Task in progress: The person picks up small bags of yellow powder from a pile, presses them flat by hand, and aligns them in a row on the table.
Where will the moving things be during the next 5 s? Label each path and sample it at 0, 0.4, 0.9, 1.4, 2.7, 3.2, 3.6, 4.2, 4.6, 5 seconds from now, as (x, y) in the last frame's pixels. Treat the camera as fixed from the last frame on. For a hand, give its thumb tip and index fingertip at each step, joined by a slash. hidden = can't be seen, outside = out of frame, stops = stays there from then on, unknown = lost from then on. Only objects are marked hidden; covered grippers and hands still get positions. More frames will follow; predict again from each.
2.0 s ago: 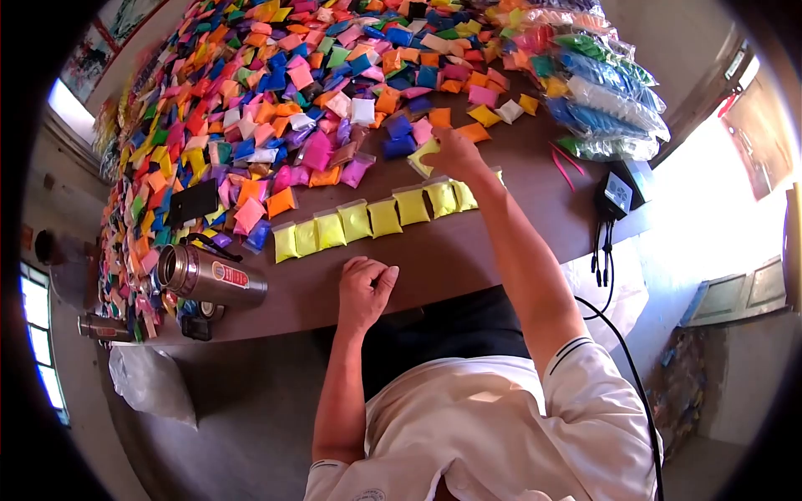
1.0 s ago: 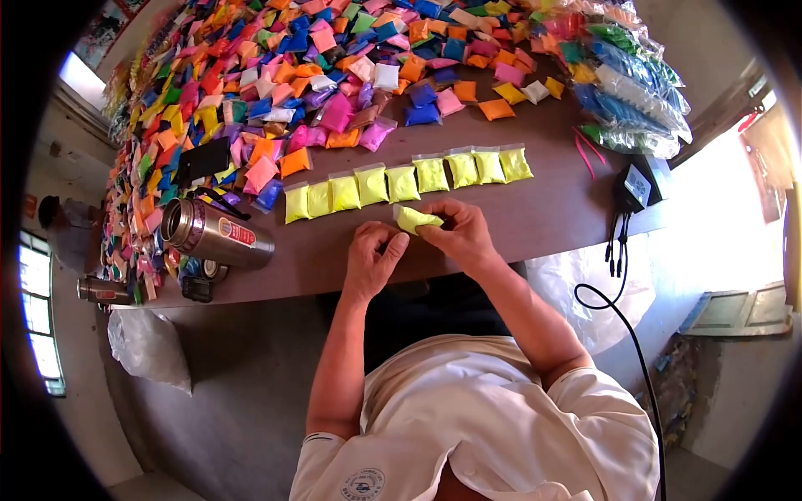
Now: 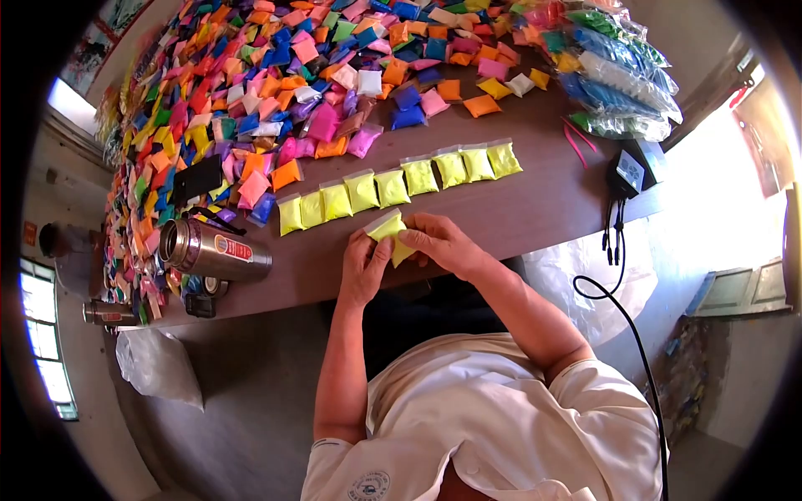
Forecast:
small bag of yellow powder: (391, 235) (392, 235) (537, 151) (527, 151) hidden (528, 154) stops
left hand: (390, 238)/(392, 234) (394, 239)/(394, 236) (406, 245)/(395, 252) (405, 243)/(395, 250) (405, 242)/(396, 249) (406, 250)/(399, 252) (412, 239)/(403, 243) stops
right hand: (399, 235)/(396, 235) (400, 236)/(404, 236) (543, 147)/(544, 159) (539, 150)/(549, 141) (498, 49)/(494, 51) (503, 20)/(500, 22) (499, 14)/(500, 12) (491, 13)/(498, 13) (477, 3)/outside (472, 19)/(475, 12)

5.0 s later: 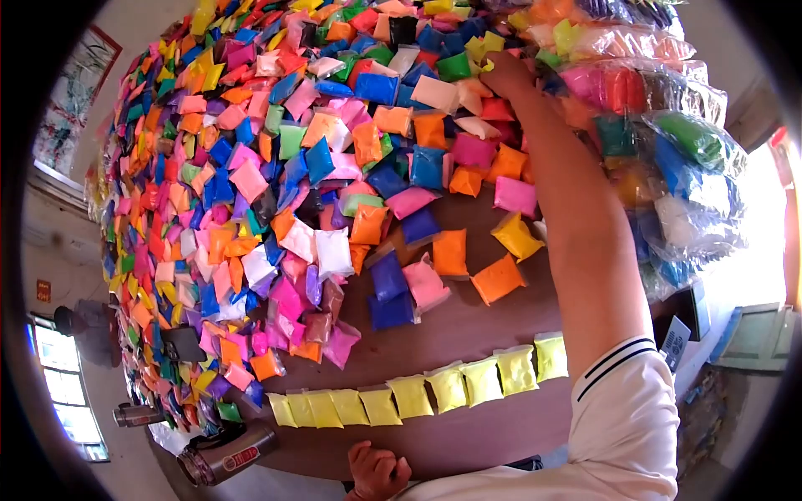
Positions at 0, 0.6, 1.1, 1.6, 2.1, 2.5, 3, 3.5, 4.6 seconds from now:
small bag of yellow powder: (486, 65) (432, 159) (377, 461) (390, 464) (396, 460) (395, 457) (404, 459) (533, 428) (578, 357)
small bag of yellow powder: hidden (469, 220) (411, 473) (424, 470) (426, 476) (422, 474) (425, 480) (521, 450) hidden
left hand: (401, 457)/(395, 465) (400, 460)/(390, 465) (381, 477)/(383, 466) (399, 480)/(390, 463) (395, 474)/(385, 466) (394, 471)/(385, 464) (399, 470)/(391, 466) stops
right hand: (481, 77)/(484, 63) (446, 196)/(459, 175) (397, 476)/(402, 465) (393, 469)/(395, 450) (393, 472)/(392, 455) (389, 472)/(386, 449) (396, 477)/(392, 463) (522, 440)/(531, 422) (584, 369)/(590, 355)

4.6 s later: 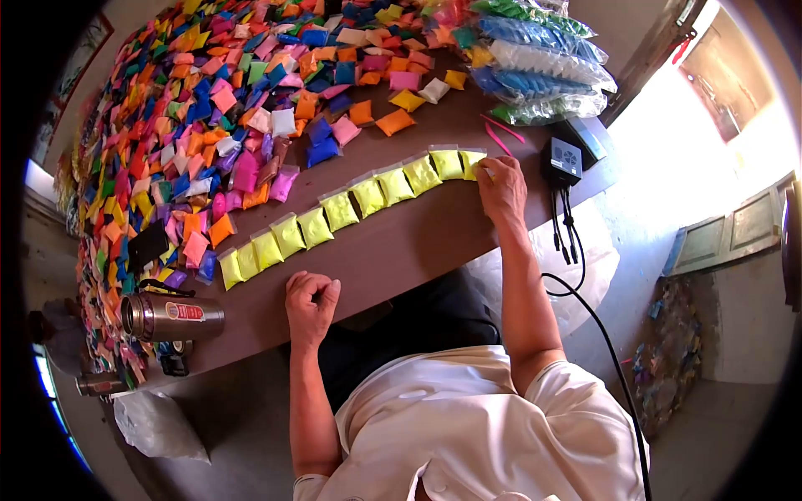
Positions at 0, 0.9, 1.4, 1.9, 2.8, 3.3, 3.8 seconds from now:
right hand: (480, 170)/(482, 162) (332, 255)/(321, 244) (332, 272)/(328, 266) (336, 274)/(336, 266) (341, 285)/(343, 279) (350, 275)/(349, 266) (349, 287)/(353, 276)

